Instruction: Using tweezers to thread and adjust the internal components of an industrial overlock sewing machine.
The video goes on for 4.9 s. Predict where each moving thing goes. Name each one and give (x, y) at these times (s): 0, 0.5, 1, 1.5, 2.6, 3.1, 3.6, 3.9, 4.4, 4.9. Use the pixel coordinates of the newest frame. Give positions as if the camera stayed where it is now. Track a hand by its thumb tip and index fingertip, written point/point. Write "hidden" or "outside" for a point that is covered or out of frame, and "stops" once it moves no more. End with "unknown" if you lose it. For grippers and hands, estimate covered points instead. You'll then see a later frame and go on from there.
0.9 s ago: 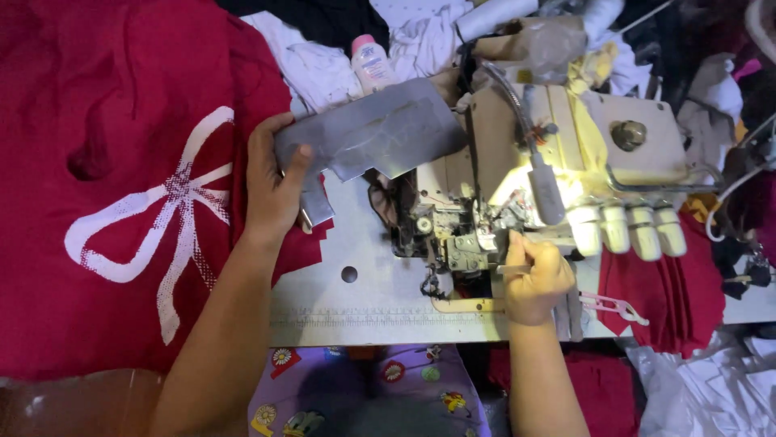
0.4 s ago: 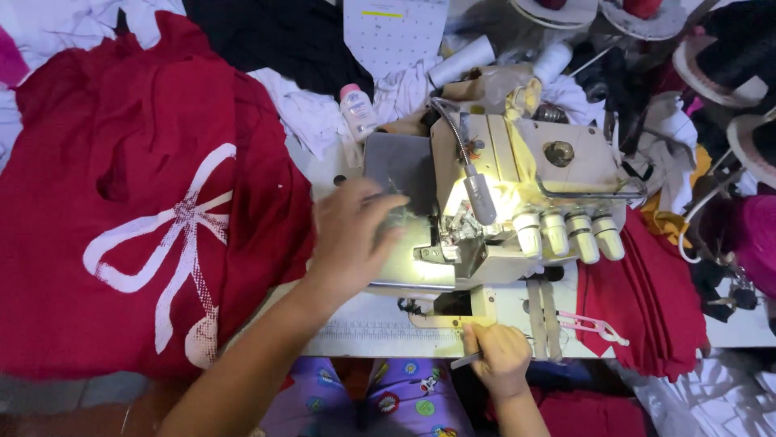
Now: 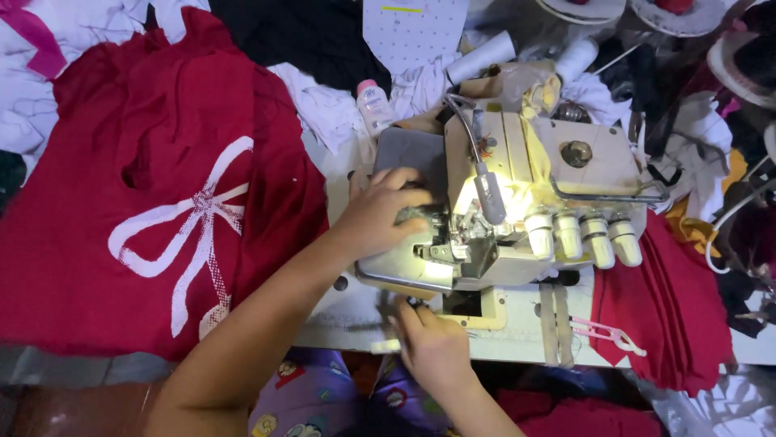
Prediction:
metal tweezers: (386, 340) (375, 313) (438, 362) (463, 353) (468, 358) stops
left hand: (426, 223)/(430, 206) (420, 206)/(428, 209) (400, 210)/(395, 182) (418, 208)/(413, 222) (429, 212)/(424, 218) (420, 198)/(415, 195) (417, 195)/(414, 192) (416, 193)/(412, 192) (407, 182)/(408, 182) (400, 181)/(404, 182)
right hand: (399, 322)/(402, 306) (384, 311)/(381, 299) (431, 330)/(437, 324) (463, 328)/(463, 320) (468, 330)/(468, 323) (472, 331)/(470, 321) stops

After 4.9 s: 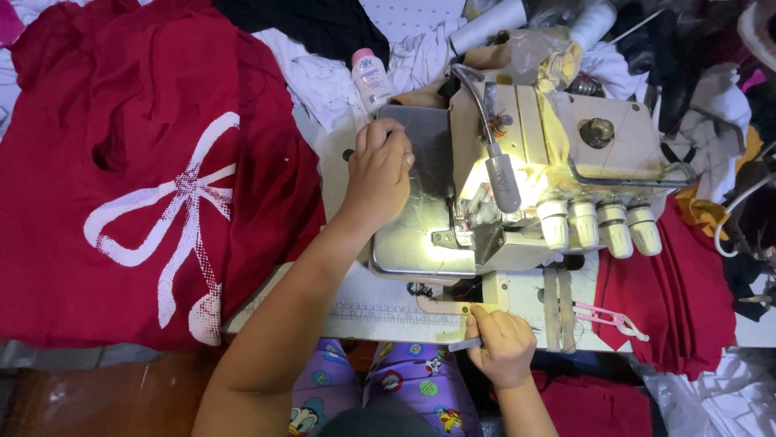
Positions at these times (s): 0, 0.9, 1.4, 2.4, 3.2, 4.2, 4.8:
metal tweezers: (469, 344) (473, 343) (472, 342) (473, 344) (571, 317) (449, 313) (556, 322)
pink thread snips: (607, 318) (607, 318) (607, 318) (607, 318) (626, 325) (455, 285) (561, 299)
thin red thread chain: (427, 188) (404, 202) (406, 195) (409, 181) (423, 199) (403, 245) hidden
left hand: (400, 158)/(404, 159) (347, 188)/(346, 192) (439, 211)/(434, 189) (378, 169)/(379, 171) (404, 190)/(392, 190) (369, 260)/(377, 263) (410, 428)/(437, 405)
right hand: (475, 318)/(474, 309) (475, 316)/(474, 308) (476, 316)/(473, 308) (476, 318)/(474, 310) (582, 331)/(568, 313) (457, 293)/(461, 258) (561, 315)/(565, 284)

